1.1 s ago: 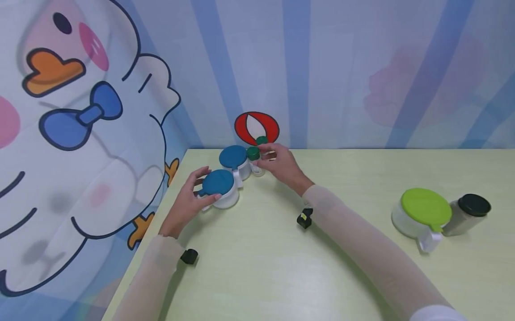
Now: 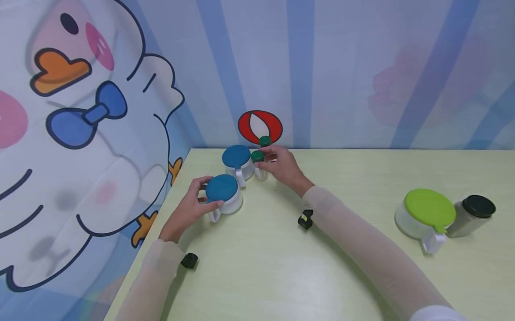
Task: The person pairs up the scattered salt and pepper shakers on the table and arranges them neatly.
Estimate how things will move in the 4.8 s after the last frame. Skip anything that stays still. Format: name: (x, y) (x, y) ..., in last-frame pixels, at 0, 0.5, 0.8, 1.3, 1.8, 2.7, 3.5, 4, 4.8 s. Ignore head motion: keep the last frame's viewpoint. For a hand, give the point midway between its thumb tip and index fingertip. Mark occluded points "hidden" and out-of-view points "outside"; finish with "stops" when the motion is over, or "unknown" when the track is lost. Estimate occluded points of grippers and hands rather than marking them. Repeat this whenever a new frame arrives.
white seasoning pot with blue lid: (224, 193) (224, 196) (225, 196) (225, 196) (225, 196) (225, 196) (231, 194) (239, 191) (261, 186)
small clear shaker with green cap: (259, 165) (260, 165) (260, 166) (261, 167) (260, 168) (262, 168) (274, 170) (286, 172) (309, 185)
left hand: (221, 186) (223, 188) (224, 188) (227, 188) (227, 188) (228, 188) (233, 185) (241, 182) (261, 176)
right hand: (257, 158) (257, 159) (257, 160) (257, 160) (256, 161) (257, 161) (268, 162) (279, 165) (303, 176)

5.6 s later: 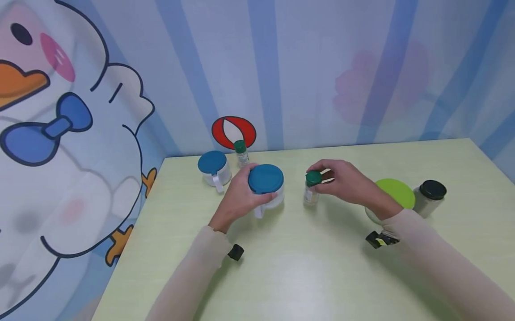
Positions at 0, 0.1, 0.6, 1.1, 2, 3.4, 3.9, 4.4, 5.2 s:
white seasoning pot with blue lid: (266, 185) (269, 186) (282, 188) (296, 191) (316, 198) (325, 200) stops
small clear shaker with green cap: (312, 189) (315, 190) (330, 194) (340, 195) (349, 198) stops
left hand: (265, 177) (268, 177) (280, 179) (294, 183) (312, 189) (318, 192) stops
right hand: (305, 180) (308, 181) (322, 185) (334, 185) (343, 189) stops

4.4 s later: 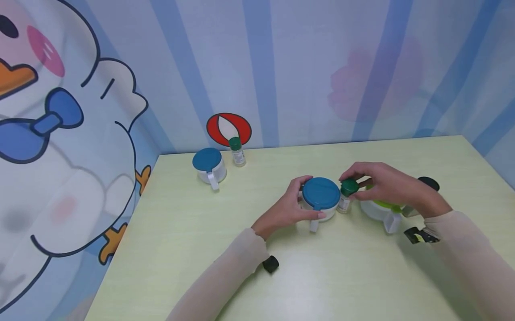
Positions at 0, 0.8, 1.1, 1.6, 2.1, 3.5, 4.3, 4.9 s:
white seasoning pot with blue lid: (321, 198) (320, 196) (321, 197) (307, 201) stops
small clear shaker with green cap: (347, 195) (345, 194) (339, 181) stops
left hand: (313, 191) (314, 191) (314, 191) (290, 180) (264, 168) (210, 151) stops
right hand: (338, 187) (339, 187) (333, 184) (312, 169) (286, 164) (243, 149) (235, 140) (233, 139)

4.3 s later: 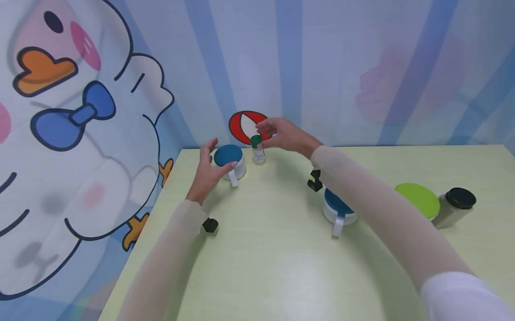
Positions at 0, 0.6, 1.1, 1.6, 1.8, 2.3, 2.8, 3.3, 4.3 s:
left hand: (228, 150) (230, 153) (230, 155) (228, 157) (230, 157) stops
right hand: (256, 139) (254, 138) (254, 143) (254, 147) stops

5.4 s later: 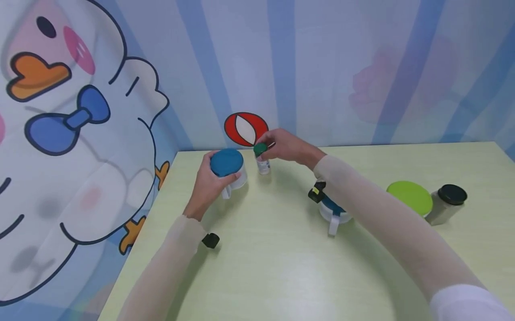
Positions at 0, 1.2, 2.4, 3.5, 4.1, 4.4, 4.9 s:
white seasoning pot with blue lid: (229, 169) (236, 176) (246, 189) (268, 198) (272, 200) stops
small clear shaker with green cap: (262, 159) (276, 169) (291, 186) (298, 197) stops
left hand: (230, 161) (238, 168) (248, 180) (269, 189) (273, 192) stops
right hand: (256, 154) (270, 163) (284, 179) (292, 189) (292, 193) stops

